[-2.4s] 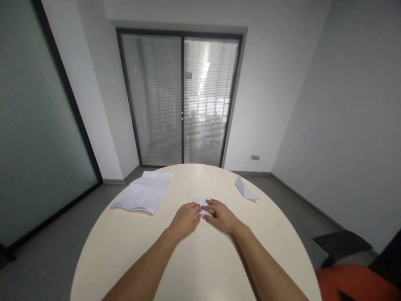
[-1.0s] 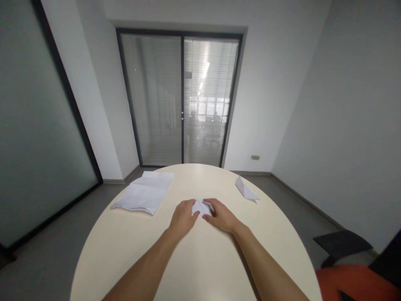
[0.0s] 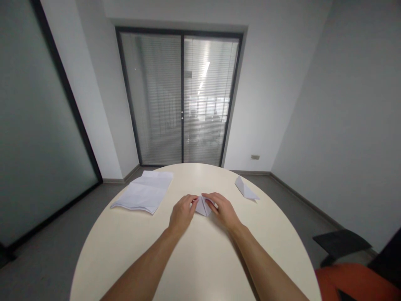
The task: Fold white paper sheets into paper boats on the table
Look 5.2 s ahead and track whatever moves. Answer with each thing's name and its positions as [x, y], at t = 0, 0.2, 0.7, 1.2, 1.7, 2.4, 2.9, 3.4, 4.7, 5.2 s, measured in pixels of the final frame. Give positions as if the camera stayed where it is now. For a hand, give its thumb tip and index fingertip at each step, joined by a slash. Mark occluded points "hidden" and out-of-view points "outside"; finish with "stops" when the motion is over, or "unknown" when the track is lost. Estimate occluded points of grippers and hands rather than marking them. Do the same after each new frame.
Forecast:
left hand: [197, 201]/[199, 200] [197, 201]/[199, 201] [197, 201]/[200, 202] [188, 196]/[190, 197] [183, 194]/[184, 194] [189, 196]/[190, 194] [188, 195]/[189, 193] [198, 201]/[195, 198] [195, 211]/[198, 198] [197, 212]/[198, 202]
right hand: [208, 202]/[201, 196] [208, 203]/[201, 198] [207, 201]/[206, 201] [218, 200]/[210, 196] [218, 199]/[213, 191] [206, 211]/[207, 190] [208, 203]/[205, 200] [207, 204]/[205, 198] [202, 215]/[196, 203] [202, 214]/[195, 216]

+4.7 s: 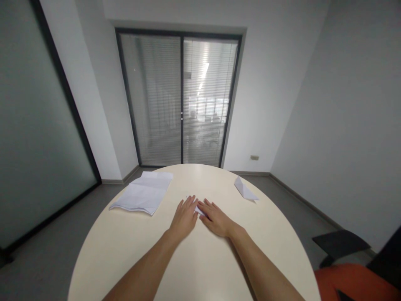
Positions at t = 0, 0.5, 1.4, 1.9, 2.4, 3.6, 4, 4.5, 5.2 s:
white folded paper boat: [199, 209] [197, 207] [199, 205] [200, 206] [199, 200] [202, 197] [202, 198] [209, 190] [236, 188]
left hand: [195, 212]/[198, 199] [196, 212]/[198, 203] [194, 209]/[189, 201] [194, 210]/[186, 199] [190, 205]/[182, 187] [195, 205]/[197, 200] [202, 209]/[205, 202] stops
right hand: [202, 216]/[196, 204] [202, 215]/[195, 217] [211, 207]/[209, 201] [211, 210]/[212, 208] [214, 205]/[212, 202] [206, 212]/[206, 194] [203, 212]/[204, 197] [220, 198]/[218, 198] [242, 195]/[240, 193]

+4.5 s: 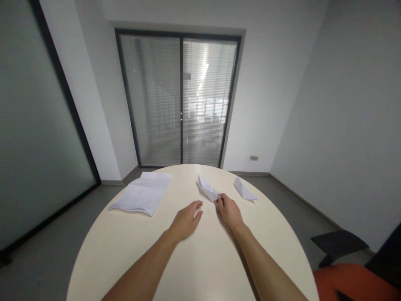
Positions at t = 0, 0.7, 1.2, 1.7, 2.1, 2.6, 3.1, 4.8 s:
white folded paper boat: [208, 191] [235, 188] [233, 187] [230, 189] [229, 189] [230, 189] [233, 189] [236, 189]
left hand: [201, 211]/[203, 203] [200, 212]/[202, 204] [200, 212]/[202, 204] [199, 212]/[201, 204] [199, 212]/[202, 204] [199, 212]/[202, 204] [199, 212]/[202, 204] [154, 202]/[156, 202]
right hand: [219, 198]/[217, 198] [241, 196]/[239, 193] [240, 195]/[245, 192] [240, 195]/[240, 200] [241, 194]/[240, 200] [238, 199]/[237, 196] [240, 199]/[236, 195] [213, 209]/[211, 202]

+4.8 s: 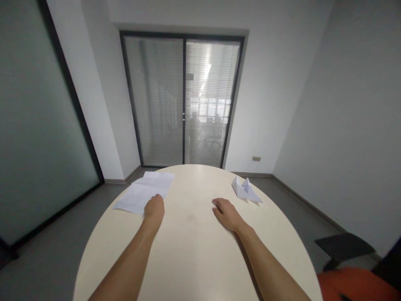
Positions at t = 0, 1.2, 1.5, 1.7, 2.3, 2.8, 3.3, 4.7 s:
creased white paper sheet: [147, 192] [173, 193] [178, 196] [182, 198] [199, 184] [208, 182] [198, 199] [197, 206]
creased white paper sheet: hidden hidden hidden hidden [192, 205] [177, 198] [149, 191] [148, 192]
left hand: [157, 201]/[159, 201] [185, 204]/[185, 206] [193, 207]/[193, 209] [196, 209]/[197, 213] [194, 203]/[193, 188] [193, 213]/[190, 202] [157, 203]/[157, 196] [190, 206]/[191, 206]
right hand: [215, 209]/[213, 202] [210, 209]/[206, 201] [205, 210]/[198, 198] [205, 209]/[197, 206] [219, 190]/[217, 193] [226, 190]/[223, 191] [221, 201]/[217, 199] [208, 208]/[207, 206]

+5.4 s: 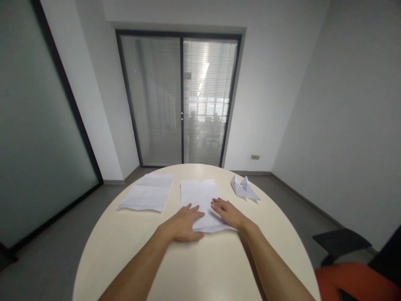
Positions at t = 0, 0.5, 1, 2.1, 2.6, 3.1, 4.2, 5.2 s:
creased white paper sheet: [200, 205] [200, 203] [200, 198] [202, 197] [202, 198] [200, 198] [203, 191] [204, 210]
left hand: [202, 239]/[204, 214] [192, 214]/[192, 216] [188, 198]/[186, 205] [185, 199]/[180, 188] [187, 206]/[190, 198] [193, 208]/[196, 206] [187, 200]/[182, 187] [182, 193]/[185, 195]
right hand: [211, 206]/[210, 204] [218, 201]/[211, 210] [220, 198]/[217, 201] [220, 201]/[222, 192] [216, 209]/[216, 198] [213, 209]/[210, 203] [218, 200]/[224, 185] [230, 189]/[223, 190]

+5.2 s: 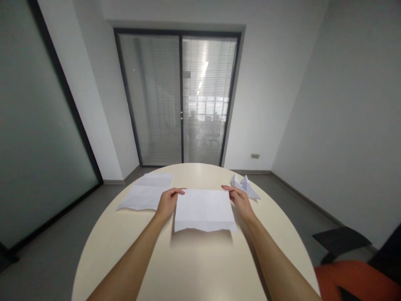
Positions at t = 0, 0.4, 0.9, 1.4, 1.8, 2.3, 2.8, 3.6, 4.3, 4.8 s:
creased white paper sheet: [204, 210] [202, 211] [201, 201] [200, 195] [202, 206] [201, 206] [200, 222] [200, 215] [201, 214] [199, 211]
left hand: [181, 193]/[184, 194] [181, 193]/[186, 191] [183, 192]/[187, 190] [174, 195]/[181, 192] [190, 208]/[193, 204] [177, 203]/[170, 195] [196, 213]/[197, 202] [197, 212]/[196, 200] [199, 207]/[195, 197] [197, 208]/[196, 197]
right hand: [229, 188]/[223, 189] [220, 195]/[219, 191] [220, 194]/[220, 190] [222, 207]/[215, 205] [216, 204]/[212, 212] [204, 219]/[201, 207] [201, 218]/[196, 208] [199, 212]/[196, 200] [202, 208]/[197, 200] [200, 206]/[194, 199]

